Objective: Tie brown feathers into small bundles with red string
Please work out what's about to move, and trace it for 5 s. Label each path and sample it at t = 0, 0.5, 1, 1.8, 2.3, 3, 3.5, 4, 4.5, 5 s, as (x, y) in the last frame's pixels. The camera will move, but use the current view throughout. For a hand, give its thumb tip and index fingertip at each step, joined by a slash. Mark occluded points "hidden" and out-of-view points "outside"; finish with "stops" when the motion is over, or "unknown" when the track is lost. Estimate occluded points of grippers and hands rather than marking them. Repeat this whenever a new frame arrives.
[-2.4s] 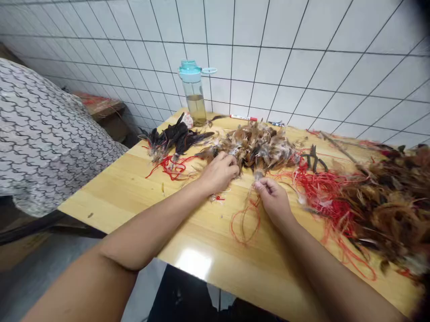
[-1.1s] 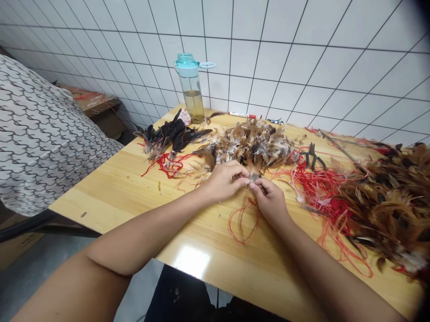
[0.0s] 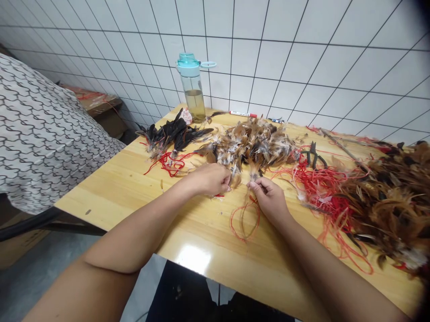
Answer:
left hand: (228, 188)/(224, 187) (240, 174)/(237, 174) (248, 188)/(249, 186) (250, 184)/(244, 183) (253, 185)/(246, 182) (253, 176)/(245, 179) (253, 177)/(243, 179) (232, 164)/(232, 165) (240, 177)/(239, 175) (242, 174)/(240, 177)
right hand: (251, 183)/(253, 192) (251, 183)/(251, 192) (251, 183)/(253, 192) (251, 184)/(250, 189) (248, 186)/(249, 192) (245, 187)/(244, 190) (246, 187)/(243, 188) (251, 181)/(252, 188) (253, 180)/(253, 187) (258, 180)/(256, 186)

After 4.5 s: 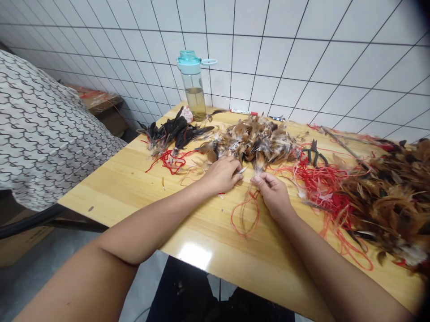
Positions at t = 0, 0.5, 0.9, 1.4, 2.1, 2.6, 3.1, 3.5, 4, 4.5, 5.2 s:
left hand: (241, 174)/(239, 173) (243, 171)/(240, 174) (248, 177)/(244, 178) (233, 166)/(237, 167) (237, 167)/(238, 168) (237, 168)/(242, 170) (233, 167)/(241, 167) (240, 174)/(244, 177) (247, 174)/(250, 175) (233, 172)/(238, 174) (245, 171)/(246, 170)

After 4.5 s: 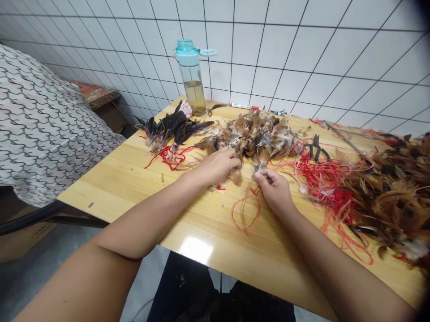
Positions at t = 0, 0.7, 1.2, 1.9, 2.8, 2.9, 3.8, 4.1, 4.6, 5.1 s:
left hand: (234, 168)/(238, 169) (246, 166)/(247, 166) (251, 173)/(251, 170) (238, 171)/(242, 172) (238, 169)/(243, 172) (241, 168)/(245, 171) (240, 172)/(244, 174) (237, 169)/(243, 170) (232, 166)/(236, 169) (239, 173)/(241, 177)

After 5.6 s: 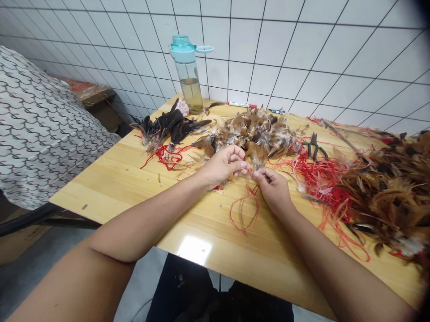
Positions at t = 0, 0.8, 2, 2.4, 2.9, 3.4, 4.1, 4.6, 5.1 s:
small bundle of brown feathers: (257, 158) (255, 162) (256, 159) (255, 161) (251, 167) (255, 161) (257, 157) (257, 157) (255, 161)
left hand: (251, 164)/(243, 158) (251, 172)/(247, 164) (223, 179)/(227, 184) (235, 170)/(235, 173) (247, 175)/(243, 176) (240, 159)/(243, 156) (213, 139)/(215, 139) (241, 152)/(235, 157) (248, 161)/(245, 162)
right hand: (254, 173)/(254, 180) (248, 176)/(250, 182) (252, 175)/(254, 183) (250, 177)/(252, 184) (246, 180)/(247, 186) (249, 176)/(252, 183) (251, 174)/(255, 183) (252, 174)/(253, 182) (249, 176)/(250, 181)

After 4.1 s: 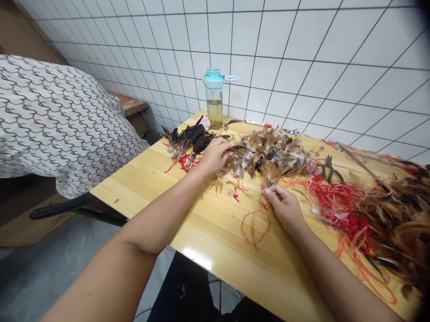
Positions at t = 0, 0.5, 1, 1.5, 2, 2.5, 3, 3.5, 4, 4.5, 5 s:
left hand: (230, 153)/(232, 153) (258, 168)/(250, 171) (263, 177)/(259, 177) (264, 179)/(259, 181) (267, 185)/(257, 186) (266, 187)/(258, 188) (265, 191)/(256, 190) (266, 185)/(261, 186) (268, 188)/(263, 188) (262, 179)/(260, 177) (216, 151)/(215, 148)
right hand: (265, 189)/(267, 198) (265, 189)/(266, 197) (263, 190)/(262, 196) (260, 194)/(261, 199) (261, 192)/(262, 197) (261, 192)/(262, 198) (260, 194)/(260, 201) (262, 191)/(259, 192) (260, 193)/(261, 197) (265, 192)/(263, 200) (269, 187)/(267, 194)

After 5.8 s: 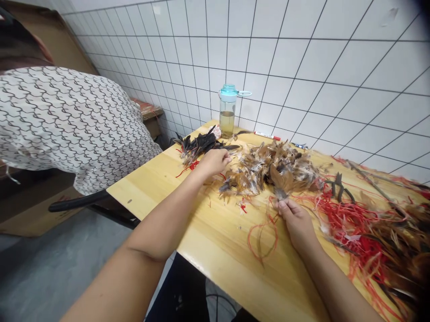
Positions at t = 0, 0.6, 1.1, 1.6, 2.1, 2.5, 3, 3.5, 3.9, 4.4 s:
single black feather: hidden hidden hidden hidden hidden hidden (234, 185) (249, 164) (261, 159) (199, 122)
left hand: (229, 159)/(228, 161) (223, 185)/(223, 184) (252, 175)/(244, 171) (280, 203)/(268, 199) (272, 196)/(269, 193) (230, 189)/(227, 188) (227, 191)/(224, 187) (249, 170)/(243, 166) (252, 172)/(248, 163) (197, 133)/(196, 134)

